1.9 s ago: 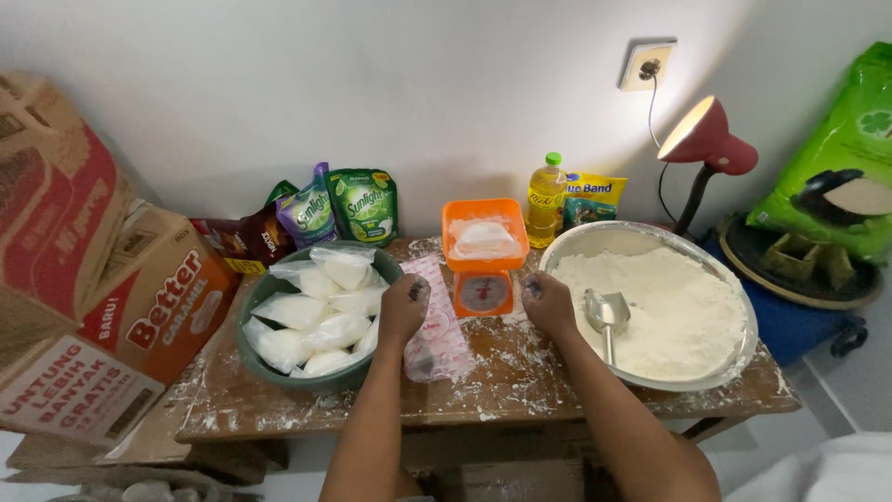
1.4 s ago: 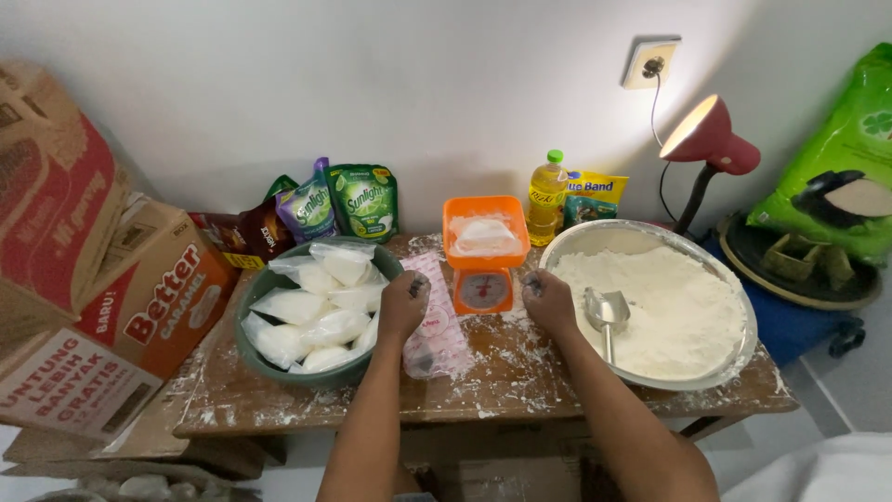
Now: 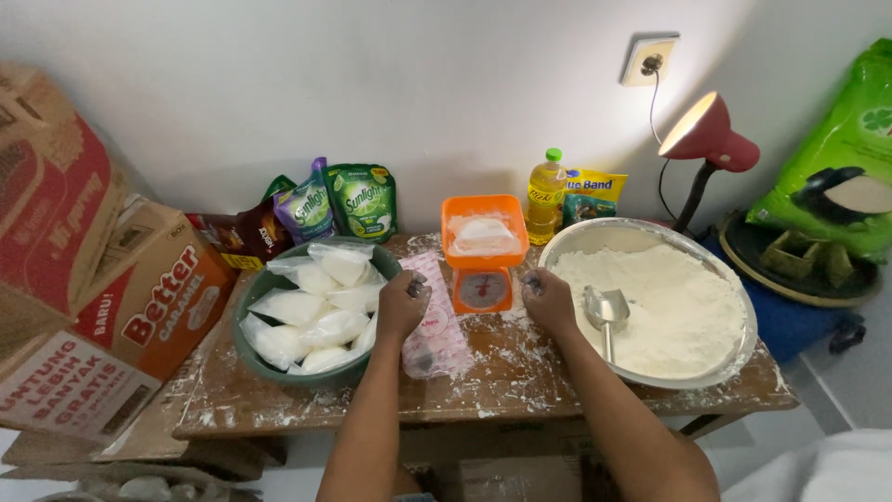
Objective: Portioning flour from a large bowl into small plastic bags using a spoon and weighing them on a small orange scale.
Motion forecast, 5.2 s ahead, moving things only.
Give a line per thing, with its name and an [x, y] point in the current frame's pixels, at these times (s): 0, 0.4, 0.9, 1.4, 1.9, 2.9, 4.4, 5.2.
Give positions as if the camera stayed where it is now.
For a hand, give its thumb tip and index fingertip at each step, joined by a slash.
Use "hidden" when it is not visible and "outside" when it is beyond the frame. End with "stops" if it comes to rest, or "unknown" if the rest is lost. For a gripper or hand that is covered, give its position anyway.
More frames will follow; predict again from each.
small clear plastic bag of flour: [484, 234] [484, 234] [484, 234] [484, 234] [486, 242] [564, 205] [597, 317] [592, 311]
left hand: [428, 289]/[424, 281] [428, 289]/[424, 282] [429, 289]/[426, 282] [463, 259]/[449, 250] [464, 244]/[459, 250] [544, 186]/[534, 201] [589, 291]/[586, 301] [582, 290]/[582, 300]
right hand: [524, 287]/[521, 280] [523, 286]/[521, 279] [524, 285]/[523, 279] [510, 258]/[523, 235] [508, 248]/[512, 236] [594, 186]/[596, 189] [604, 289]/[617, 287] [595, 312]/[603, 307]

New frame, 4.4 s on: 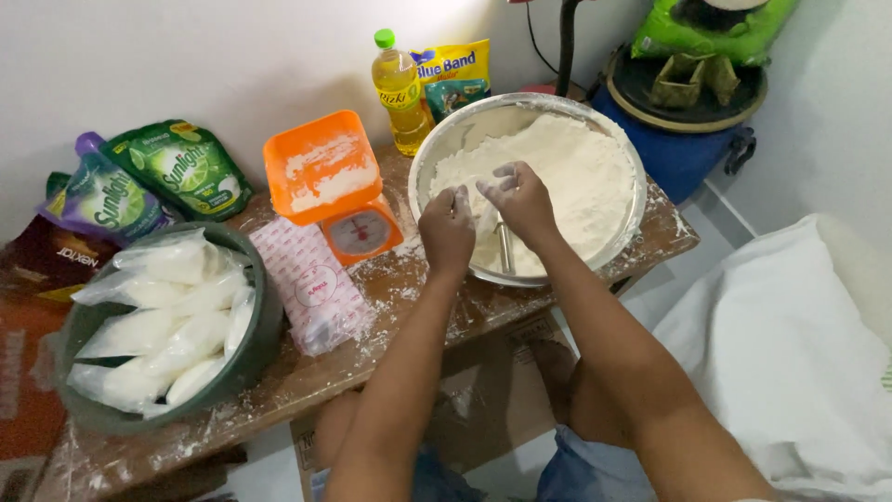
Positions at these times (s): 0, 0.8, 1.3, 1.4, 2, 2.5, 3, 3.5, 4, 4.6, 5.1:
small clear plastic bag of flour: [482, 219] [477, 213] [471, 205] [473, 205] [474, 204] [460, 197] [460, 194] [456, 196] [455, 193] [444, 188] [441, 188]
metal flour scoop: [503, 240] [503, 240] [503, 240] [503, 240] [503, 240] [500, 208] [503, 196] [552, 214] [534, 219] [487, 178] [490, 159]
left hand: [465, 193]/[466, 205] [457, 194]/[462, 205] [445, 190]/[450, 200] [454, 193]/[444, 190] [450, 204]/[452, 209] [439, 203]/[440, 208] [447, 211]/[452, 206] [450, 213]/[451, 205] [446, 213]/[449, 199] [440, 211]/[445, 195] [434, 212]/[429, 195]
right hand: [481, 185]/[498, 176] [481, 213]/[491, 203] [490, 200]/[495, 202] [492, 199]/[497, 201] [496, 205]/[503, 202] [501, 254]/[512, 228] [530, 223]/[539, 216] [589, 210]/[598, 203] [570, 236]/[575, 228] [509, 203]/[515, 205] [527, 191]/[525, 181]

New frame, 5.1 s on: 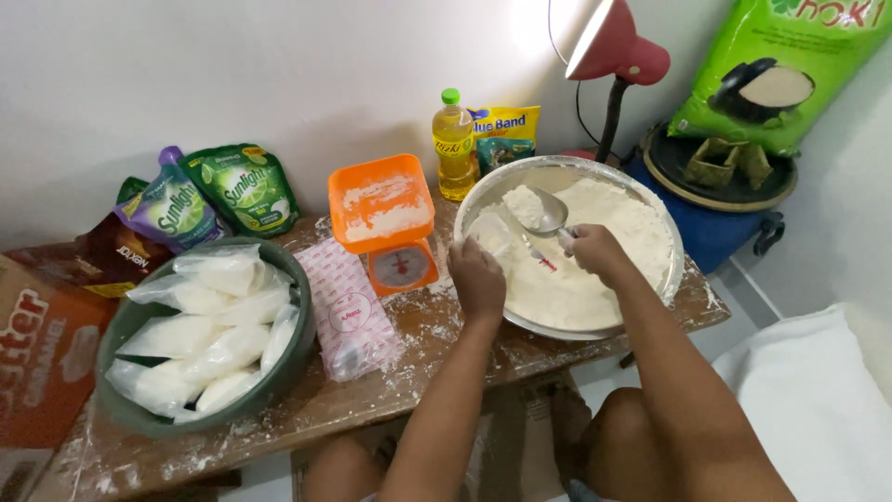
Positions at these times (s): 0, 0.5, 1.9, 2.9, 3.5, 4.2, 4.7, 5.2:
small clear plastic bag of flour: [489, 234] [494, 236] [498, 238] [516, 232] [529, 220] [525, 177] [453, 163] [380, 164]
metal flour scoop: [541, 213] [541, 227] [543, 267] stops
left hand: [480, 255]/[477, 239] [481, 247]/[479, 232] [487, 254]/[489, 240] [495, 228]/[481, 233] [495, 210]/[493, 214] [497, 159]/[494, 159] [416, 144]/[420, 155] [349, 158]/[353, 167]
right hand: [569, 247]/[566, 237] [583, 241]/[577, 227] [553, 304]/[564, 298] [531, 205]/[535, 211] [549, 193]/[554, 198] [555, 142]/[559, 150] [480, 125]/[487, 130] [401, 136]/[410, 135]

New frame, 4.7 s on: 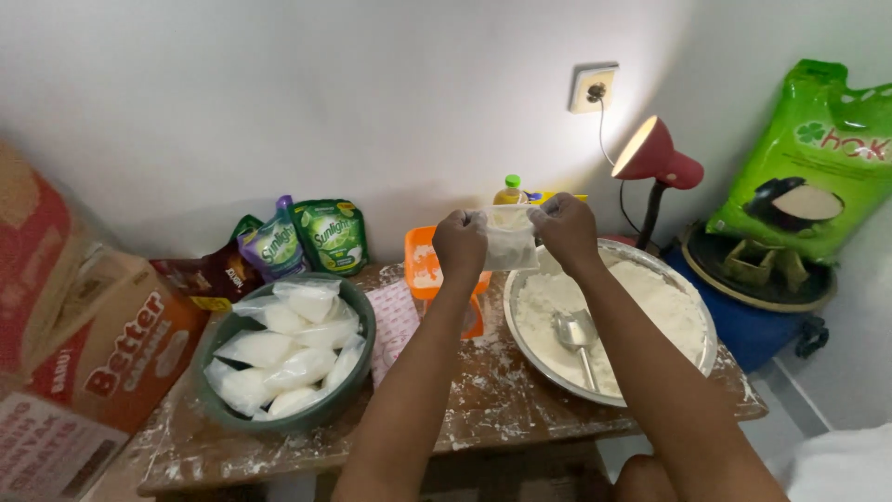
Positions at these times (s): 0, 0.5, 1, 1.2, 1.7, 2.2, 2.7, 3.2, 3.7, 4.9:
small clear plastic bag of flour: [509, 237] [446, 231] [439, 253] [440, 263] [446, 272] [452, 265] stops
left hand: [479, 219]/[481, 227] [422, 223]/[422, 230] [415, 251]/[417, 252] [416, 262]/[419, 266] [419, 285]/[421, 281] [391, 303]/[394, 297] [396, 316]/[398, 313] stops
right hand: [534, 210]/[539, 214] [467, 211]/[473, 210] [462, 242]/[468, 241] [463, 257]/[472, 253] [473, 277]/[481, 268] [510, 291]/[515, 278] [506, 309]/[506, 303] stops

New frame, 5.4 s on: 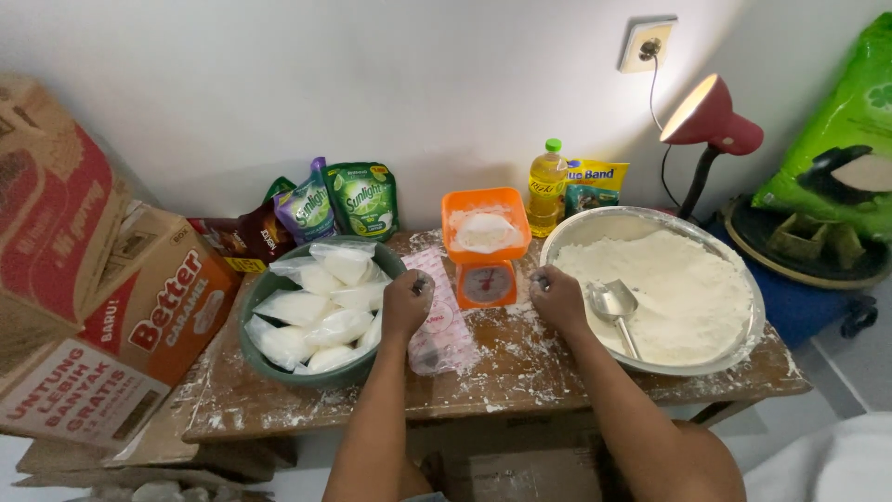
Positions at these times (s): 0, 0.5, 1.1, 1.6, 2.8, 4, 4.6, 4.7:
small clear plastic bag of flour: [486, 230] [486, 230] [478, 231] [476, 211] [573, 210] [594, 303] stops
left hand: [428, 286]/[430, 285] [436, 260]/[429, 257] [464, 238]/[454, 239] [452, 207]/[451, 210] [551, 199]/[543, 199] [578, 280]/[576, 288] [570, 275]/[568, 279] [572, 282]/[572, 287]
right hand: [532, 285]/[532, 278] [533, 264]/[541, 250] [500, 222]/[501, 216] [498, 195]/[503, 193] [601, 176]/[602, 178] [592, 292]/[608, 273] [608, 297]/[611, 299] [605, 304]/[609, 304]

